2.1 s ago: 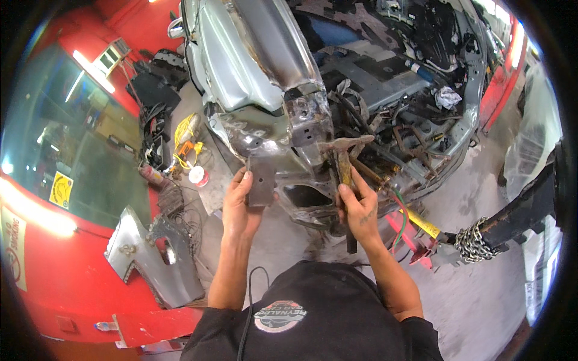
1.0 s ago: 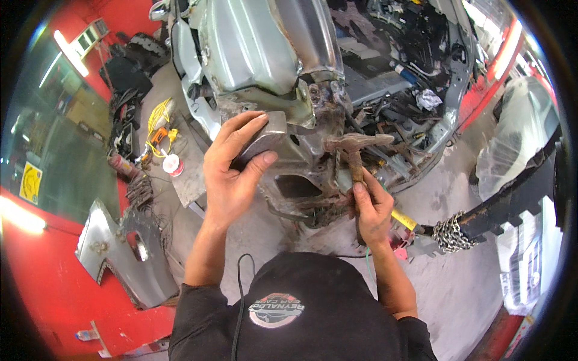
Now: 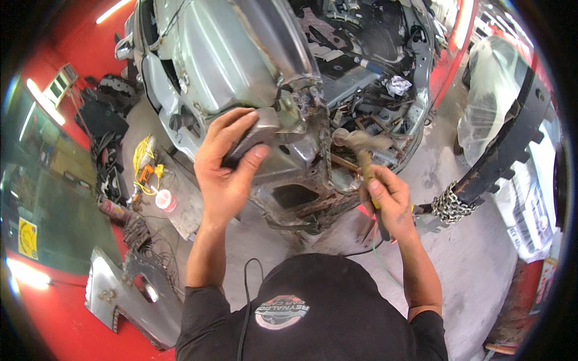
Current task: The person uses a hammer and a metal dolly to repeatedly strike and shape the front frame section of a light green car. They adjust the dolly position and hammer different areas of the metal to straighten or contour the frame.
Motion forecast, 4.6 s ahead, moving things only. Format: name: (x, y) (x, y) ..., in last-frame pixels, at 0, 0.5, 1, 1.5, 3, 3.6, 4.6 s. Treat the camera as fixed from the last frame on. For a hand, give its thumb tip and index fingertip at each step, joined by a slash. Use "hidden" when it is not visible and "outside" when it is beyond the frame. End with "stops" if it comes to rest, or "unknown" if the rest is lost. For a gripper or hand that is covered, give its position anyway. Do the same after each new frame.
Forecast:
yellow-handled body hammer: (367, 168) (367, 161) (340, 150) (331, 138) (337, 139) (338, 143) (306, 193)
steel dolly block: (255, 135) (254, 132) (273, 120) (267, 124) (282, 110) (265, 116) (260, 120)
left hand: (267, 148)/(254, 116) (247, 128)/(245, 105) (280, 132)/(265, 100) (286, 121)/(259, 116) (282, 82)/(276, 100) (286, 120)/(255, 101) (271, 135)/(271, 106)
right hand: (371, 182)/(361, 173) (370, 171)/(360, 155) (346, 165)/(334, 143) (343, 148)/(326, 128) (338, 155)/(330, 129) (345, 156)/(330, 149) (320, 214)/(317, 190)

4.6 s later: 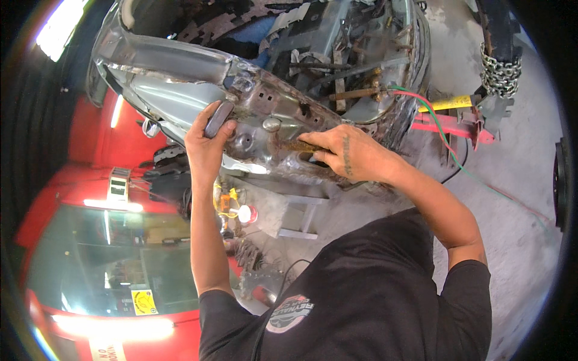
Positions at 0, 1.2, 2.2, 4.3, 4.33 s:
yellow-handled body hammer: (294, 145) (320, 146) (310, 133) (286, 108) (289, 118)
steel dolly block: (219, 118) (222, 109) (205, 103) stops
left hand: (233, 121)/(220, 103) (221, 111)/(211, 99) (211, 100)/(187, 85) (206, 98)/(185, 87) (207, 98)/(186, 86)
right hand: (320, 157)/(306, 136) (334, 140)/(330, 131) (327, 129)/(324, 120) (316, 116)/(307, 111) (312, 116)/(302, 110)

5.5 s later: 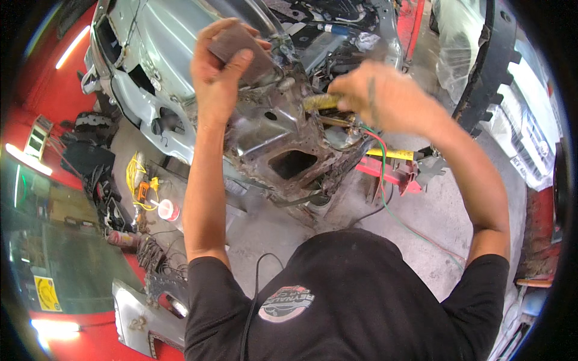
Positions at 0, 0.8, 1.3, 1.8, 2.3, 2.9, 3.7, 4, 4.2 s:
yellow-handled body hammer: (321, 102) (339, 170) (330, 140) (319, 106) (325, 137) (319, 105) (319, 106) (352, 154) (358, 177)
steel dolly block: (242, 53) (259, 48) (256, 52) (249, 47) (255, 48) (252, 50) (251, 48) (216, 84) (215, 142)
left hand: (251, 50)/(233, 23) (271, 44)/(255, 17) (264, 45)/(249, 18) (267, 50)/(253, 21) (266, 44)/(252, 18) (264, 47)/(250, 20) (262, 45)/(245, 19) (211, 79)/(190, 49) (202, 125)/(198, 110)
right hand: (351, 105)/(342, 92) (359, 164)/(356, 157) (354, 143)/(352, 136) (344, 103)/(328, 93) (354, 138)/(345, 134) (342, 105)/(339, 98) (342, 109)/(341, 102) (362, 164)/(357, 156) (364, 189)/(361, 184)

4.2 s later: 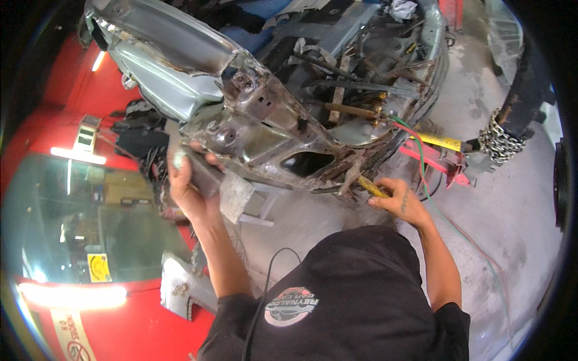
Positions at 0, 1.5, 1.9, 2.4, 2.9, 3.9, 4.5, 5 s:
yellow-handled body hammer: (368, 186) (309, 202) (314, 191) (276, 166) (195, 106) (183, 107) (181, 108) (188, 117)
steel dolly block: (199, 171) (280, 213) (277, 205) (220, 170) (225, 163) (199, 130) (210, 130) (221, 138)
left hand: (182, 162)/(182, 144) (269, 204)/(282, 197) (269, 202)/(274, 192) (218, 173)/(217, 156) (220, 162)/(231, 153) (197, 130)/(200, 118) (209, 137)/(214, 123) (219, 144)/(226, 132)
right hand: (370, 202)/(375, 192) (305, 231)/(318, 221) (314, 216)/(325, 214) (271, 180)/(269, 168) (197, 138)/(201, 120) (192, 136)/(193, 121) (192, 136)/(195, 122) (192, 145)/(193, 129)

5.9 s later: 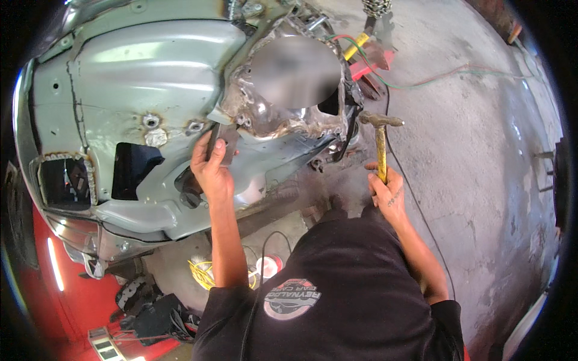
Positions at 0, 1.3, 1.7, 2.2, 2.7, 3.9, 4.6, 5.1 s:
yellow-handled body hammer: (381, 153) (331, 152) (339, 156) (342, 152) (334, 117) (297, 124) (324, 140) (327, 145)
steel dolly block: (223, 143) (214, 126) (209, 127) (206, 117) (207, 114) (208, 110) (215, 133) (224, 137)
left hand: (220, 140)/(214, 130) (223, 126)/(214, 118) (216, 126)/(208, 117) (213, 109)/(203, 106) (203, 111)/(203, 110) (197, 104)/(202, 118) (217, 120)/(217, 124) (232, 130)/(220, 125)
right hand: (371, 175)/(368, 170) (334, 178)/(328, 167) (340, 181)/(337, 169) (342, 177)/(340, 166) (332, 138)/(325, 120) (294, 146)/(295, 153) (319, 166)/(324, 160) (322, 173)/(326, 165)

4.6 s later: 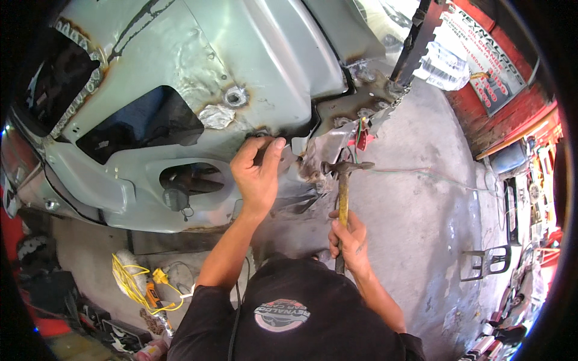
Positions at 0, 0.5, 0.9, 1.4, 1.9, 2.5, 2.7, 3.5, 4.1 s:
yellow-handled body hammer: (343, 202) (342, 206) (343, 209) (350, 207) (365, 199) (394, 215) (391, 220) (382, 250) (370, 263)
steel dolly block: (269, 152) (276, 161) (271, 160) (271, 172) (339, 218) (385, 237) (382, 240) (378, 266) hidden
left hand: (281, 142)/(276, 144) (289, 159)/(279, 147) (281, 161)/(273, 150) (267, 170)/(259, 158) (346, 223)/(343, 209) (306, 161)/(281, 141) (289, 144)/(264, 125) (277, 162)/(267, 158) (279, 171)/(267, 160)
right hand: (334, 222)/(332, 217) (333, 227)/(332, 221) (330, 232)/(330, 222) (336, 229)/(337, 218) (351, 219)/(351, 204) (389, 225)/(382, 218) (387, 227)/(381, 225) (376, 257)/(375, 257) (370, 269)/(369, 271)

